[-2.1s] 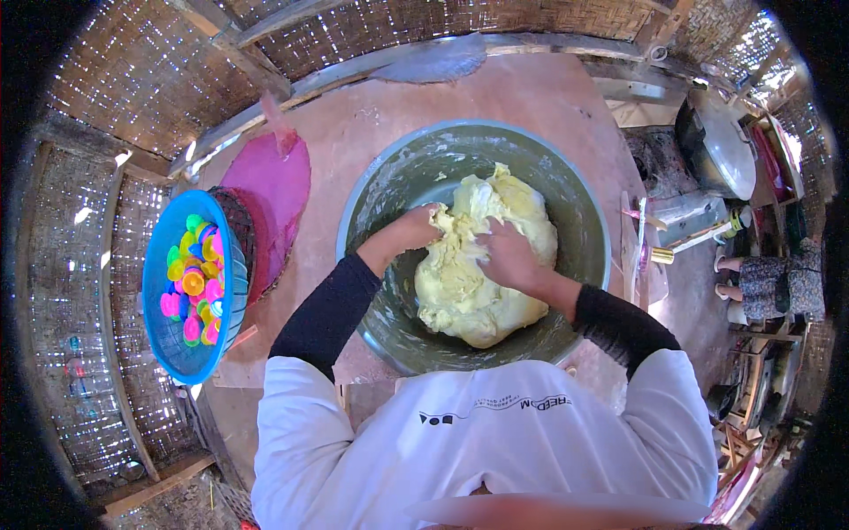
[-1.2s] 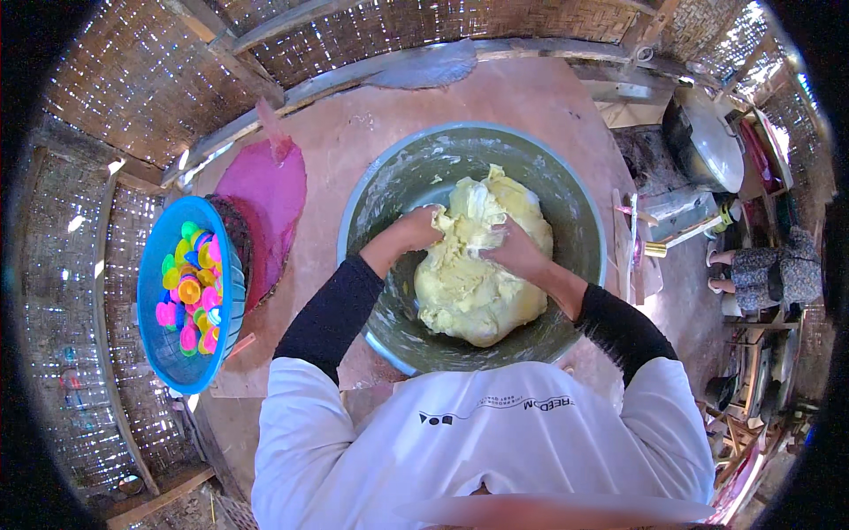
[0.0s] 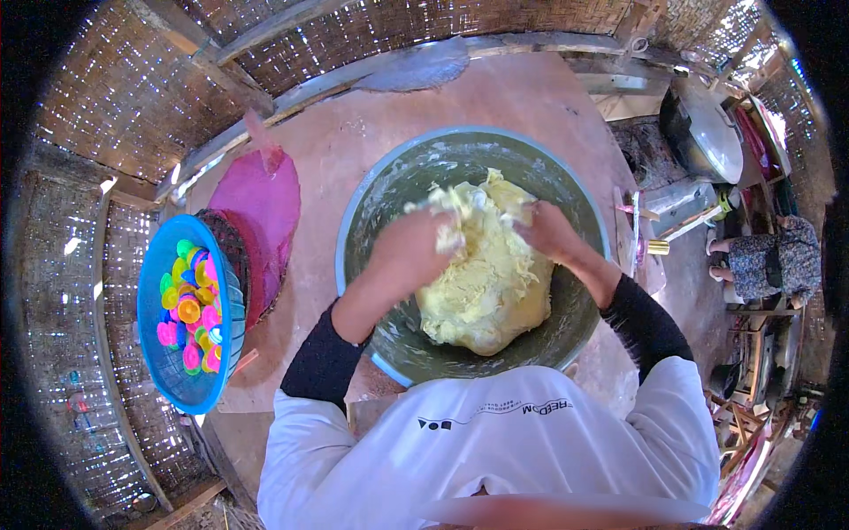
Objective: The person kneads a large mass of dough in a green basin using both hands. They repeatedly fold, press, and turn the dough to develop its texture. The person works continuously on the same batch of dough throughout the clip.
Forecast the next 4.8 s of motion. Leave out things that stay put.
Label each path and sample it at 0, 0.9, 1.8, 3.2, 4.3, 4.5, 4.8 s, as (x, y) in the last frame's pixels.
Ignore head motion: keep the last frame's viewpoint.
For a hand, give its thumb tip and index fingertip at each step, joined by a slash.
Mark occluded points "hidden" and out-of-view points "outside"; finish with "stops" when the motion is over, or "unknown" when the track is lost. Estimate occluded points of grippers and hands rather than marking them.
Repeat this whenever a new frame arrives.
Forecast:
large pale yellow dough mass: (484, 265) (485, 274) (489, 271) (487, 286) (496, 295) (489, 313) (488, 299)
left hand: (457, 245)/(446, 217) (465, 168)/(449, 142) (459, 167)/(441, 148) (436, 217)/(442, 221) (463, 350)/(460, 326) (427, 245)/(418, 222) (426, 208)/(418, 193)
right hand: (511, 226)/(513, 209) (429, 283)/(430, 272) (425, 246)/(431, 230) (509, 248)/(515, 229) (518, 351)/(521, 323) (491, 247)/(499, 230) (453, 232)/(460, 226)

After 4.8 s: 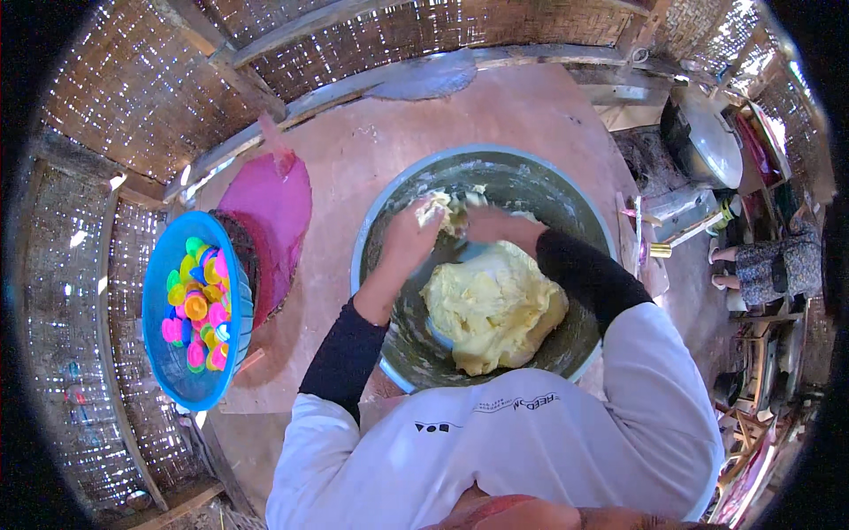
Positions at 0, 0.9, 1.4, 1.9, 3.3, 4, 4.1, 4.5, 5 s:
large pale yellow dough mass: (494, 302) (495, 297) (514, 295) (494, 291) (495, 291) (490, 297) (498, 295) (491, 294) (482, 272)
left hand: (436, 209)/(427, 196) (459, 214)/(446, 203) (495, 349)/(477, 304) (477, 261)/(446, 234) (450, 362)/(457, 300) (459, 212)/(458, 198) (458, 210)/(457, 198) (446, 225)/(443, 215) (425, 252)/(410, 231)
right hand: (460, 236)/(466, 230) (465, 256)/(474, 247) (542, 341)/(531, 311) (478, 237)/(470, 221) (516, 315)/(502, 292) (459, 332)/(451, 303) (501, 357)/(479, 329) (492, 282)/(482, 268) (474, 304)/(463, 290)

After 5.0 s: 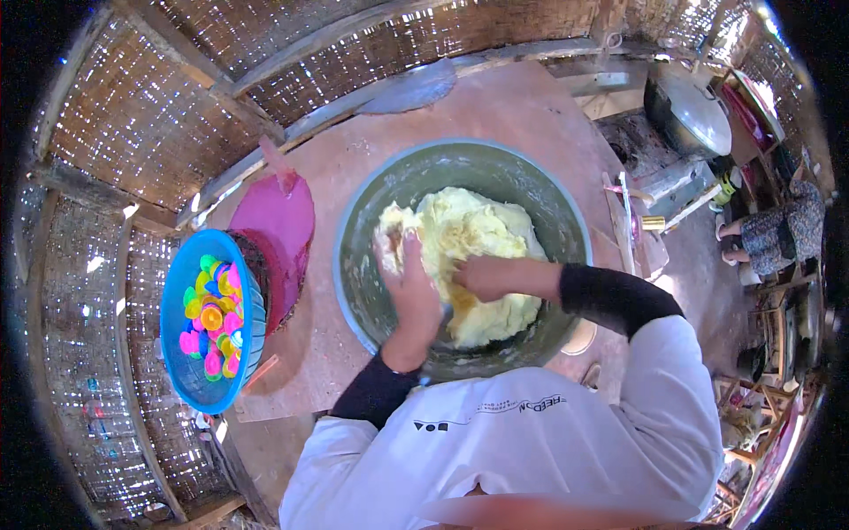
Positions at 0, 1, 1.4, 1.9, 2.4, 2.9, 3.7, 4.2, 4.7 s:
large pale yellow dough mass: (478, 262) (487, 274) (488, 267) (489, 278) (492, 281) (486, 277) stops
left hand: (412, 238)/(399, 223) (453, 241)/(440, 235) (455, 321)/(446, 301) (447, 236)/(459, 244) (475, 298)/(449, 248) (455, 264)/(444, 234) (445, 238)/(428, 223) (470, 344)/(478, 312) (480, 308)/(474, 294)
right hand: (472, 293)/(461, 281) (462, 250)/(465, 229) (535, 297)/(536, 283) (462, 238)/(463, 231) (487, 278)/(472, 245) (469, 245)/(457, 219) (453, 216)/(453, 214) (525, 314)/(516, 295) (507, 298)/(499, 282)

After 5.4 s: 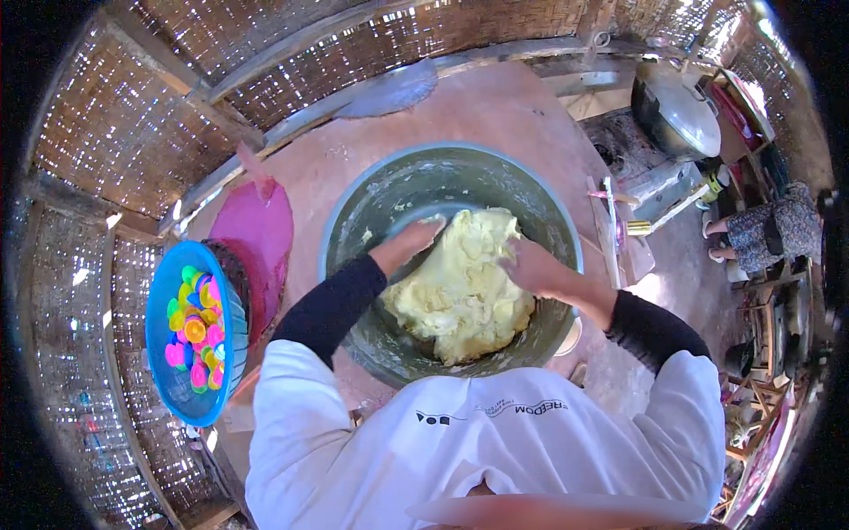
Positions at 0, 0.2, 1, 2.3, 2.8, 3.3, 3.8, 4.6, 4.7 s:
left hand: (444, 219)/(446, 228) (463, 206)/(474, 219) (431, 350)/(442, 324) (399, 196)/(388, 178) (333, 177)/(324, 166) (341, 177)/(334, 170) (409, 211)/(399, 202) (469, 280)/(442, 271) (478, 293)/(454, 286)
right hand: (497, 262)/(502, 245) (492, 239)/(499, 227) (509, 338)/(501, 320) (460, 328)/(455, 307) (409, 230)/(413, 227) (431, 284)/(419, 259) (444, 254)/(438, 236) (469, 246)/(461, 224) (443, 236)/(436, 226)

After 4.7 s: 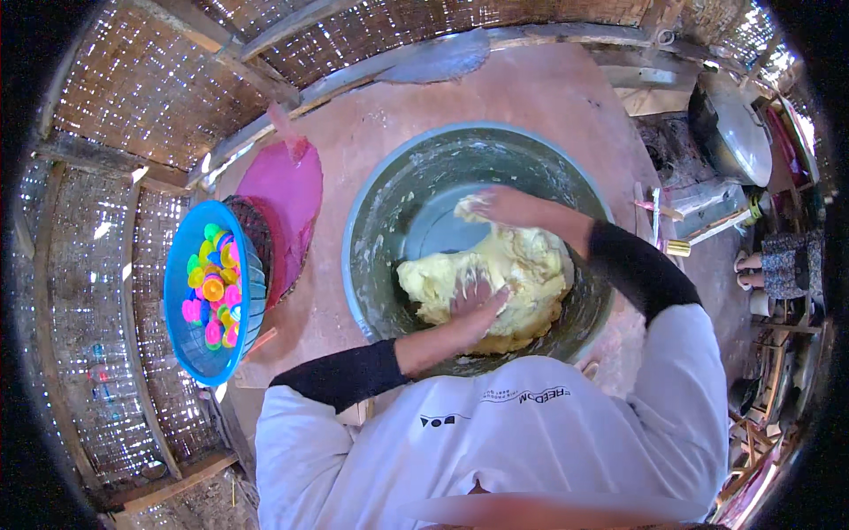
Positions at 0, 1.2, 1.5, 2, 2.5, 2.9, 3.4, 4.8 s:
left hand: (505, 286)/(481, 272) (477, 235)/(461, 217) (479, 343)/(471, 278) (474, 294)/(471, 271) (484, 194)/(479, 191) (520, 189)/(522, 197) (496, 244)/(474, 215) (468, 199)/(471, 205)
right hand: (476, 220)/(470, 209) (473, 212)/(471, 196) (533, 299)/(504, 254) (499, 274)/(496, 268) (548, 264)/(550, 256) (547, 205)/(530, 207) (471, 201)/(473, 197) (509, 192)/(516, 200)

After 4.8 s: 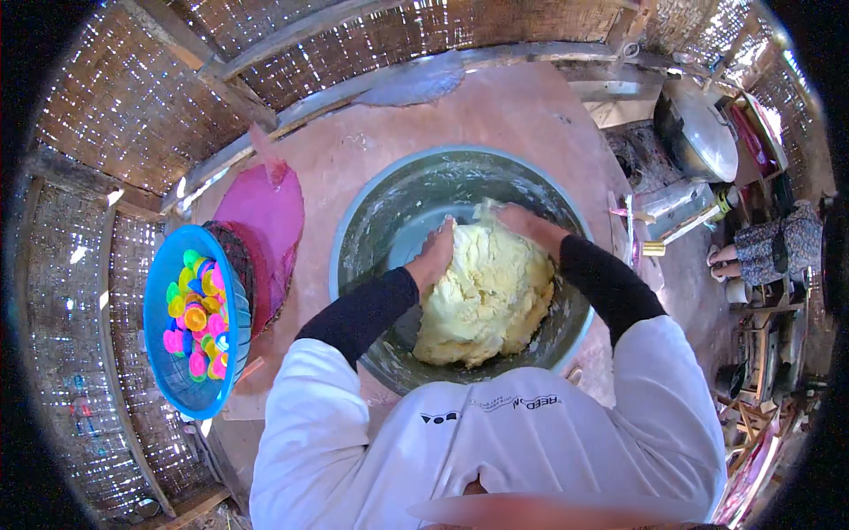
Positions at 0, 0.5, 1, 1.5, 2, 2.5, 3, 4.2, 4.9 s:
left hand: (448, 218)/(450, 224) (463, 282)/(458, 261) (441, 302)/(445, 295) (420, 257)/(417, 231) (407, 206)/(393, 187) (409, 228)/(400, 207) (419, 224)/(406, 201) (412, 221)/(401, 199) (407, 230)/(394, 209)
right hand: (487, 209)/(493, 217) (490, 281)/(485, 258) (475, 296)/(474, 288) (482, 287)/(485, 266) (425, 236)/(421, 236) (520, 357)/(502, 333) (465, 262)/(462, 256) (459, 281)/(446, 261) (461, 285)/(444, 265)

